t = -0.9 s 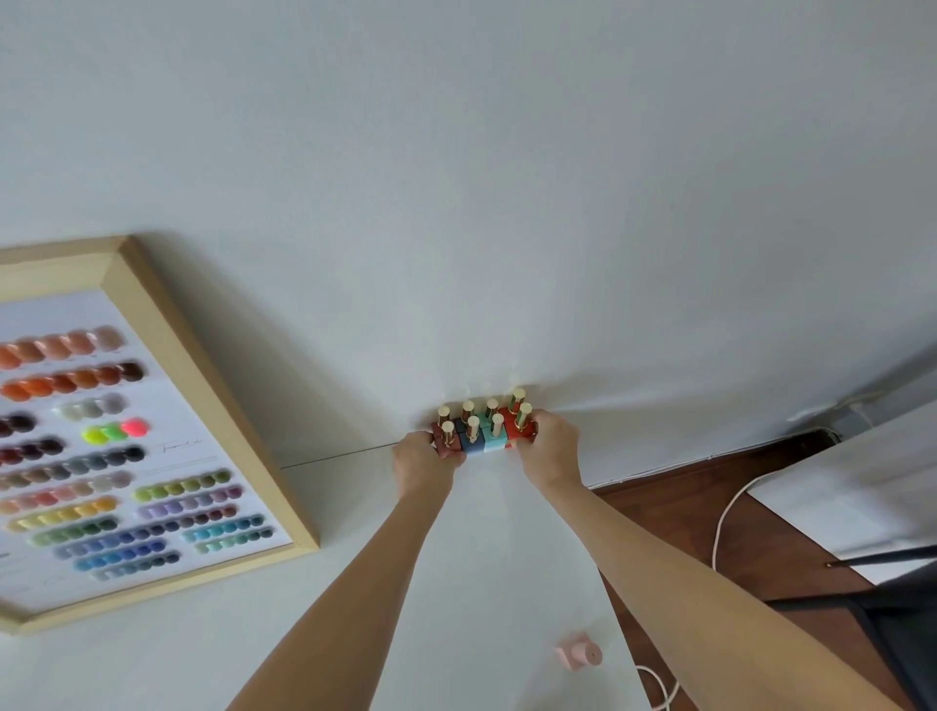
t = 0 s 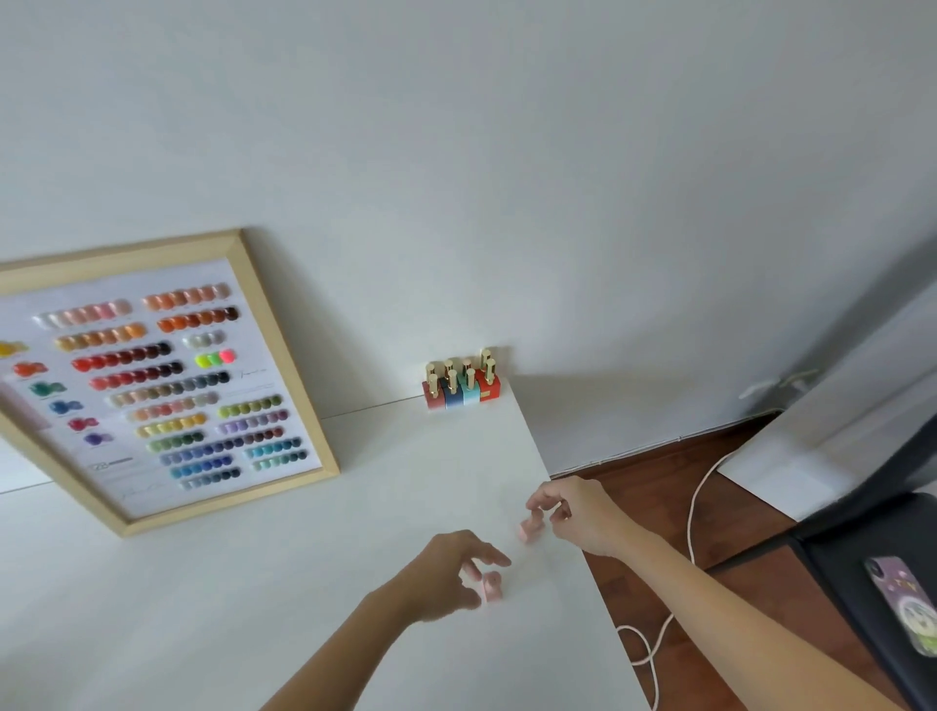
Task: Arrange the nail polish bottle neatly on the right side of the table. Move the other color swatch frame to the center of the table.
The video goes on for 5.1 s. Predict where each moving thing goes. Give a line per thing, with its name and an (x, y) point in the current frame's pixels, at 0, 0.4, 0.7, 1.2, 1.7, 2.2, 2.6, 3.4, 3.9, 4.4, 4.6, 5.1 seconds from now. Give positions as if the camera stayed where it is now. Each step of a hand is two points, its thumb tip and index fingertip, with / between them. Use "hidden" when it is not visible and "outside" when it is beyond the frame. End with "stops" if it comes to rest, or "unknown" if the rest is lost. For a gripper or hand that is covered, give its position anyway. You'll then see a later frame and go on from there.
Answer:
pale pink nail polish bottle: (531, 526) (531, 527) (522, 518) (454, 454) (421, 421) (418, 425) (418, 406) (417, 401) stops
pale pink nail polish bottle: (492, 586) (491, 594) (471, 564) (407, 433) (407, 410) (410, 409) (408, 392) (413, 381) stops
left hand: (472, 594)/(506, 563) (481, 575)/(502, 572) (457, 538)/(466, 533) (396, 417)/(401, 419) (394, 401)/(404, 403) (417, 430)/(402, 414) (410, 409)/(406, 411) (415, 413)/(398, 399) (382, 443)/(354, 417) (74, 660)/(27, 630) outside outside
right hand: (568, 511)/(533, 508) (541, 514)/(530, 511) (530, 508)/(525, 506) (468, 439)/(463, 441) (438, 408)/(427, 416) (483, 408)/(480, 399) (496, 391)/(501, 375) (503, 395)/(499, 389) (491, 409)/(484, 403) (313, 519)/(312, 517) (188, 616)/(210, 560) outside

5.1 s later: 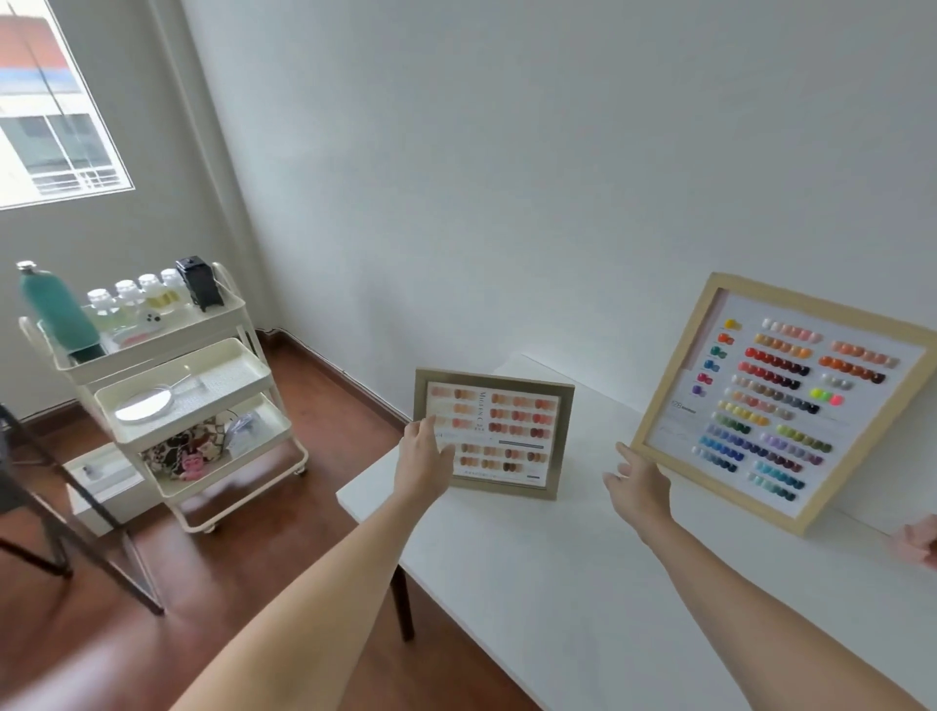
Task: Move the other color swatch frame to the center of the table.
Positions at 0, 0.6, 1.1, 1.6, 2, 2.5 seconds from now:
small framed swatch chart of nude shades: (492, 434) (489, 439) (481, 444) (524, 402) (561, 375) (577, 372)
left hand: (448, 444)/(436, 416) (430, 412)/(422, 372) (418, 415)/(422, 369) (462, 357)/(478, 317) (503, 327)/(520, 290) (520, 323)/(538, 289)
right hand: (609, 475)/(622, 447) (552, 428)/(568, 384) (555, 432)/(566, 384) (589, 401)/(606, 353) (617, 375)/(633, 328) (624, 372)/(640, 329)

